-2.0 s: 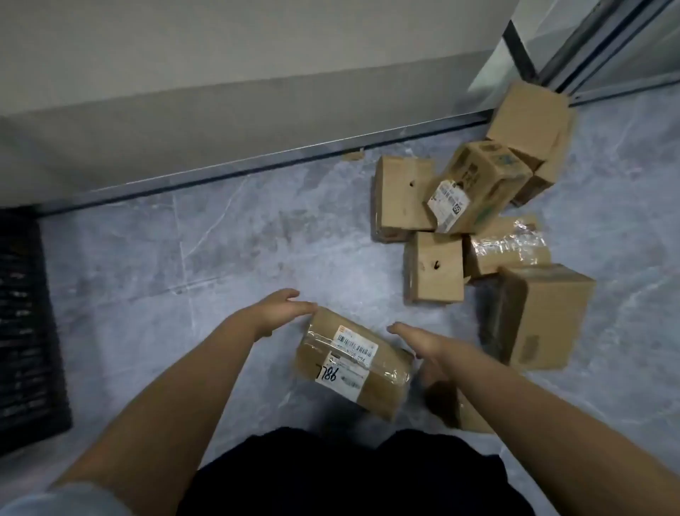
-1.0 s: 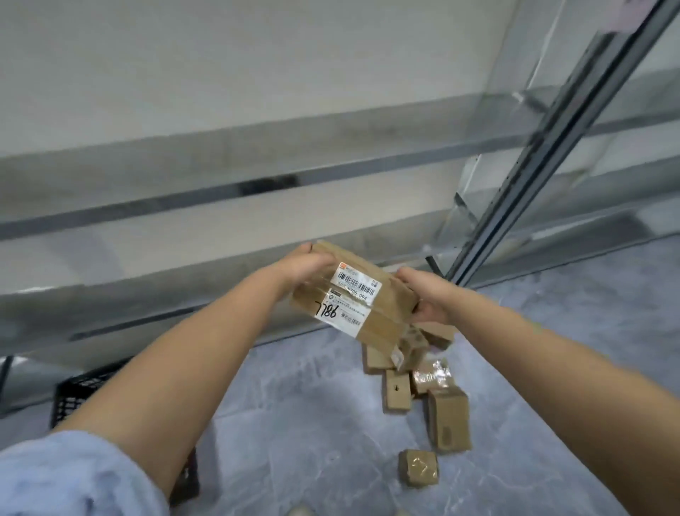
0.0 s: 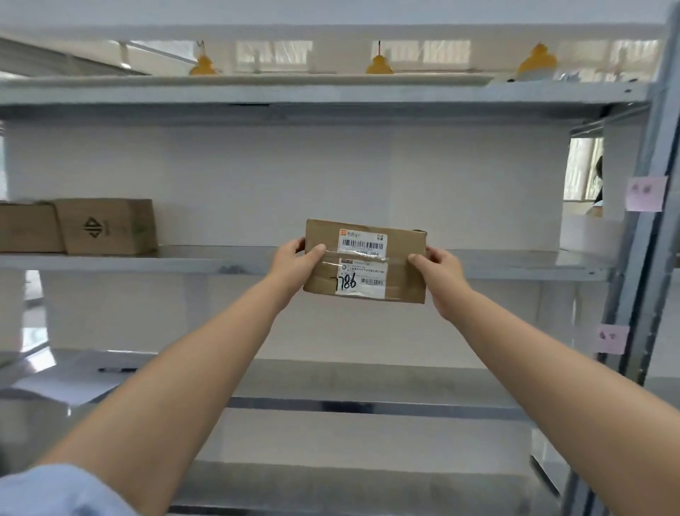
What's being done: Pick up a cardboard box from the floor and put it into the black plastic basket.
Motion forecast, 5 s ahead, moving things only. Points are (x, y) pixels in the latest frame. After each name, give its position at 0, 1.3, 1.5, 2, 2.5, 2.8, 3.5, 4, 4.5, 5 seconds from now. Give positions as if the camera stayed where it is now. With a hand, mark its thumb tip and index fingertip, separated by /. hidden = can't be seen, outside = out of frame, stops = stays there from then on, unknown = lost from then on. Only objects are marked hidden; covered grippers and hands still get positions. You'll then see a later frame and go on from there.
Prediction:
cardboard box marked 7786: (364, 262) outside outside (58, 434) outside outside outside outside outside outside
left hand: (322, 247)/(319, 241) outside outside (28, 433)/(40, 431) outside outside outside outside outside outside
right hand: (411, 258)/(411, 249) (56, 332)/(43, 331) (71, 350)/(57, 347) (110, 426)/(107, 425) outside outside outside outside outside outside

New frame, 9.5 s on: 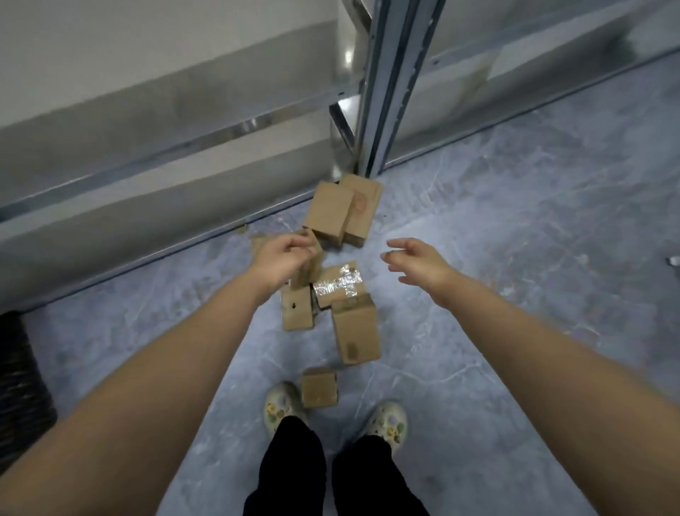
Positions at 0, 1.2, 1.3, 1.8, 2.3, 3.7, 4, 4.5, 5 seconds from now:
cardboard box with blue-and-white label: (356, 330) (370, 276) (389, 242) hidden hidden hidden hidden hidden hidden
left hand: (310, 251)/(310, 246) (338, 238)/(349, 248) (332, 215)/(347, 213) unknown
right hand: (382, 255)/(386, 245) (389, 239)/(382, 256) (421, 190)/(408, 203) unknown

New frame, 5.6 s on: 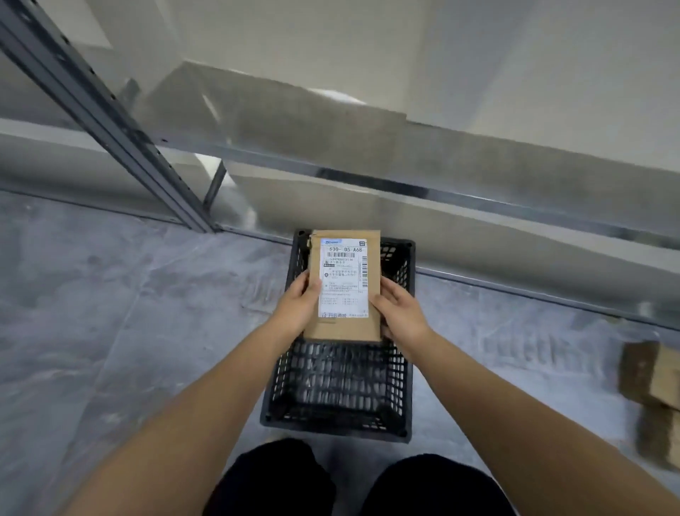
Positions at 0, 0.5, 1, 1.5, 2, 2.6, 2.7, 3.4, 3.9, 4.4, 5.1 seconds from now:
cardboard box with blue-and-white label: (344, 285) (324, 341) (321, 330) stops
left hand: (319, 276)/(317, 267) (313, 334)/(306, 334) (316, 330)/(295, 316) (315, 336)/(300, 312) (315, 330)/(314, 326) outside unknown
right hand: (368, 295)/(378, 278) (337, 347)/(346, 332) (330, 338)/(337, 324) (330, 335)/(334, 320) (361, 334)/(366, 317) outside unknown

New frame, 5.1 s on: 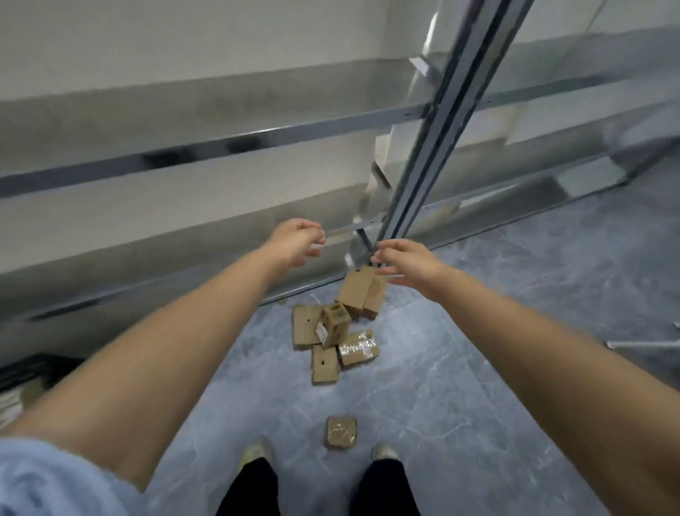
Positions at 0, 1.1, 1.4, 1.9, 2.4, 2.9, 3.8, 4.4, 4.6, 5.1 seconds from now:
small taped cardboard box with yellow-and-white label: (341, 431) (340, 434) (334, 391) (306, 206) outside hidden hidden hidden hidden hidden
left hand: (320, 230)/(323, 227) (338, 406)/(339, 422) (331, 367)/(323, 366) (272, 190)/(269, 206) outside unknown
right hand: (376, 254)/(376, 245) (339, 416)/(337, 428) (338, 381)/(340, 374) (337, 206)/(329, 191) outside unknown

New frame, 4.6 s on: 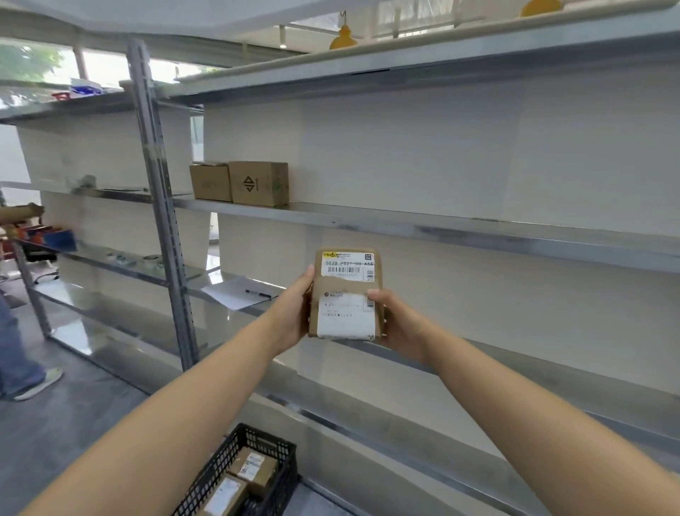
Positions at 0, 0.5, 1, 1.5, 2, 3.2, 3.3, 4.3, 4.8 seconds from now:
small taped cardboard box with yellow-and-white label: (346, 295) (226, 295) (189, 304) (194, 315) (197, 384) outside outside outside outside
left hand: (311, 266)/(341, 274) (189, 277)/(221, 284) (161, 288)/(182, 294) (175, 301)/(188, 304) (192, 363)/(200, 374) (199, 504)/(198, 510) (202, 501)/(198, 510) outside outside
right hand: (365, 293)/(354, 291) (257, 286)/(233, 292) (213, 296)/(198, 300) (213, 305)/(202, 311) (213, 377)/(209, 381) outside outside outside outside

